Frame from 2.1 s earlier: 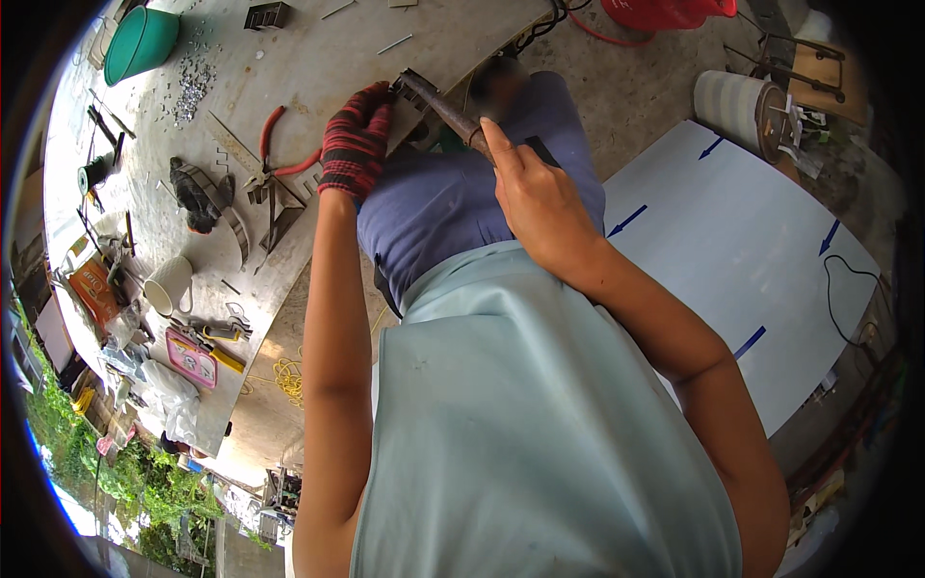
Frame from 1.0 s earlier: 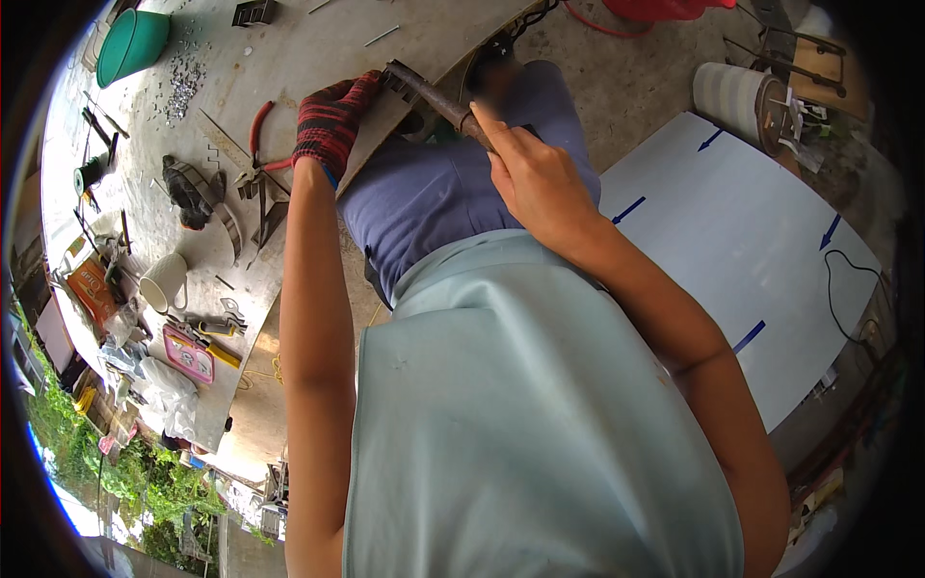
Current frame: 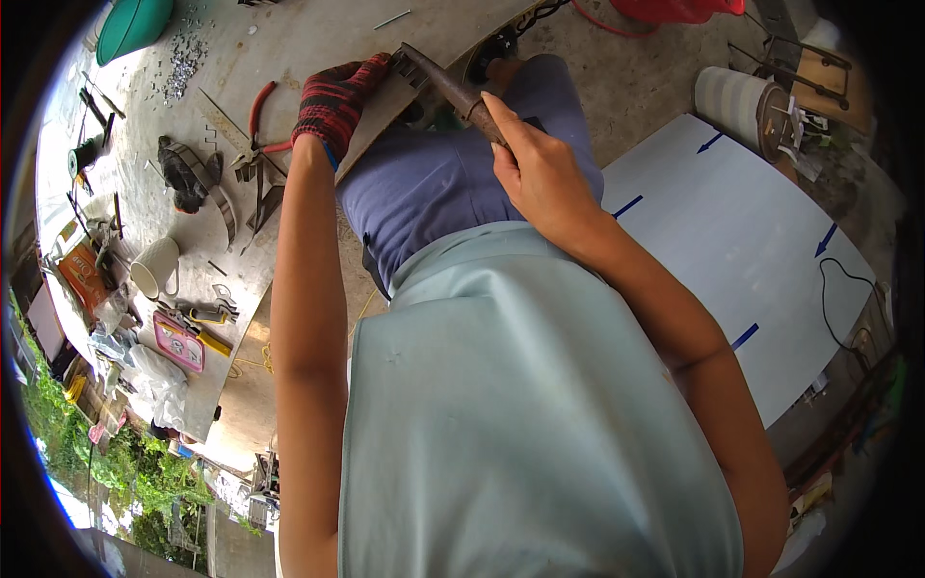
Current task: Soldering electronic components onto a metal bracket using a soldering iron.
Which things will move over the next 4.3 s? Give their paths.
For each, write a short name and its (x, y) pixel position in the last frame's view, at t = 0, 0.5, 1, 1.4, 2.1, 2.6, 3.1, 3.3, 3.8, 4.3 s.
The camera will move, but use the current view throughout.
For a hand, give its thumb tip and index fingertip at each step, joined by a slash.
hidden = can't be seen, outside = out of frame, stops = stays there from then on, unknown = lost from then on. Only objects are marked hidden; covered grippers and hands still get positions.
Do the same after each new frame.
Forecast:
rusty brown soldering iron with hatchet tip: (467, 101) (467, 101) (463, 101) (463, 102) (467, 99) (463, 102) (472, 98) (467, 100) (463, 102) (567, 60)
left hand: (386, 58)/(371, 69) (387, 57)/(373, 68) (383, 60)/(373, 68) (382, 61)/(374, 68) (379, 61)/(374, 69) (383, 61)/(374, 70) (383, 62)/(373, 72) (381, 63)/(374, 72) (381, 63)/(376, 70) (368, 73)/(370, 71)
right hand: (497, 151)/(491, 94) (498, 152)/(495, 95) (496, 150)/(491, 95) (497, 151)/(489, 96) (503, 149)/(493, 92) (496, 152)/(489, 96) (506, 148)/(500, 92) (502, 149)/(495, 91) (498, 152)/(489, 94) (598, 132)/(606, 67)

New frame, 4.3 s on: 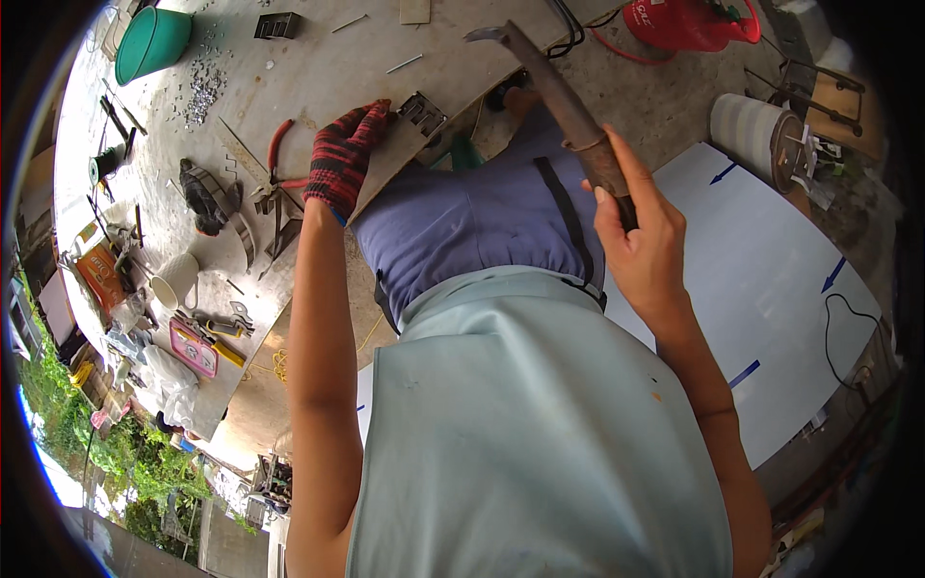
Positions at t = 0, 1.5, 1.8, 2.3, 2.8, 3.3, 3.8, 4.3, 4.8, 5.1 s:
rusty brown soldering iron with hatchet tip: (572, 118) outside hidden hidden hidden hidden hidden hidden hidden hidden
left hand: (384, 113)/(387, 108) (396, 136)/(366, 94) (330, 150)/(308, 124) (310, 177)/(303, 155) (304, 188)/(298, 173) (308, 173)/(304, 152) (309, 178)/(305, 154) (308, 177)/(305, 152) (316, 181)/(311, 155) (331, 146)/(315, 118)
right hand: (599, 192)/(611, 128) outside unknown

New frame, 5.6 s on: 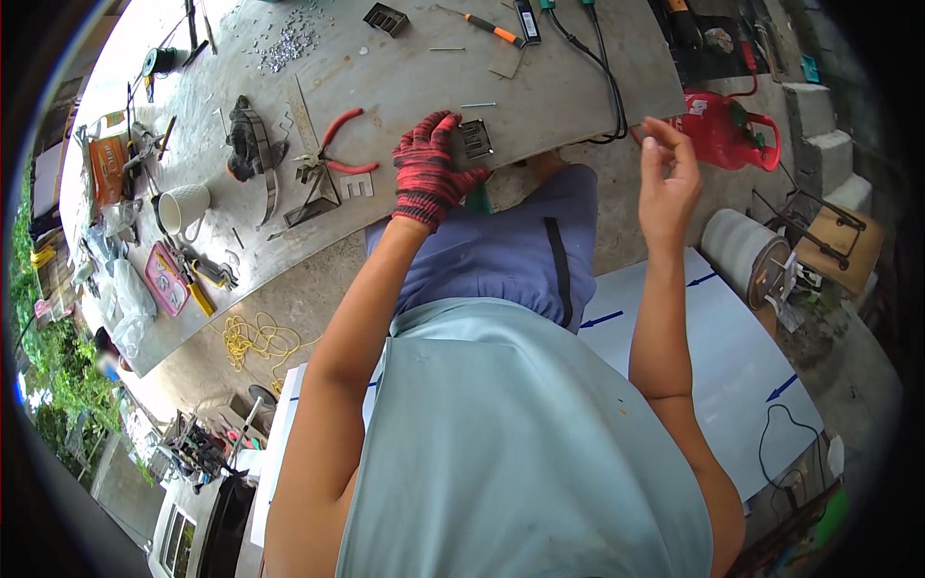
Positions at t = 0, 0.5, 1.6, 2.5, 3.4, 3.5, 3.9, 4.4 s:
E-shaped metal bracket: (474, 139) (485, 158) (476, 159) (445, 141) stops
left hand: (479, 172)/(453, 118) (484, 175)/(468, 125) (484, 182)/(442, 138) (451, 160)/(423, 105) (323, 60)/(308, 45) (293, 61)/(281, 52) (274, 80)/(265, 79) (277, 82)/(273, 74)
right hand: (650, 139)/(650, 123) (506, 159)/(497, 145) (540, 190)/(532, 176) (543, 181)/(541, 168) (570, 189)/(567, 181) (569, 175)/(568, 168) (519, 59)/(516, 52) outside

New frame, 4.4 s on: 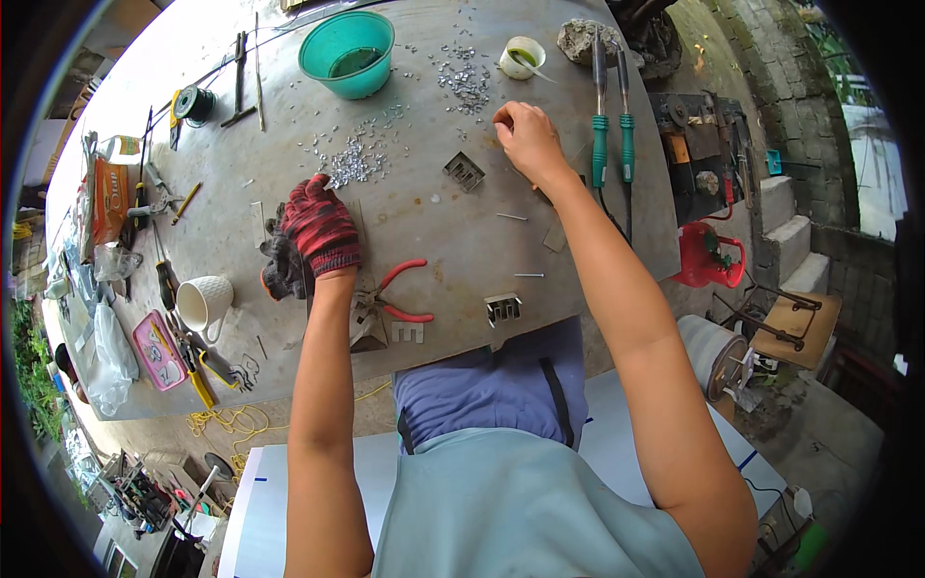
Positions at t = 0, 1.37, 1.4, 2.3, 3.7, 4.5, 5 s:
E-shaped metal bracket: (503, 309) (503, 309) (503, 309) (506, 311) (527, 336) (519, 360) (503, 328)
left hand: (325, 192)/(322, 181) (462, 294)/(442, 246) (474, 311)/(460, 260) (491, 316)/(497, 269) (537, 345)/(518, 304) (516, 375)/(504, 335) (500, 343)/(486, 303)
right hand: (498, 125)/(498, 121) (577, 302)/(577, 297) (573, 310)/(574, 305) (529, 318)/(532, 314) (594, 323)/(601, 310) (599, 349)/(594, 342) (616, 313)/(612, 305)

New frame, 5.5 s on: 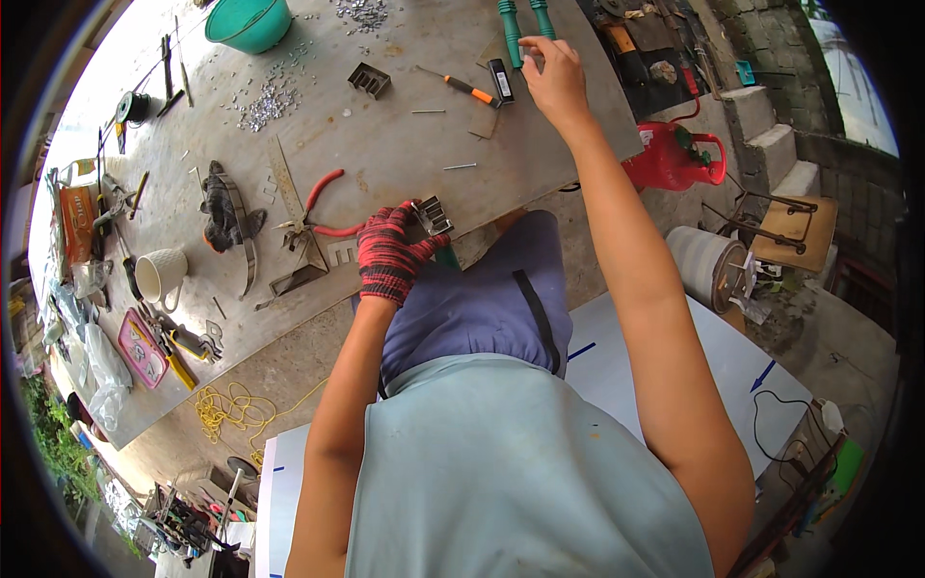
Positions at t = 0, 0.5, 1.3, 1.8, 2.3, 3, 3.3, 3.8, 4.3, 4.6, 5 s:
green-handled electric soldering iron: (507, 14) (513, 16) (544, 305) (529, 295) (509, 281) (501, 275) stops
right hand: (526, 57)/(528, 45) (509, 32)/(526, 29) (580, 339)/(575, 307) (552, 331)/(551, 297) (548, 320)/(539, 280) (536, 311)/(536, 283) (540, 304)/(542, 290) (539, 306)/(540, 292) (535, 313)/(533, 285) (544, 312)/(536, 286) (542, 308)/(537, 287)

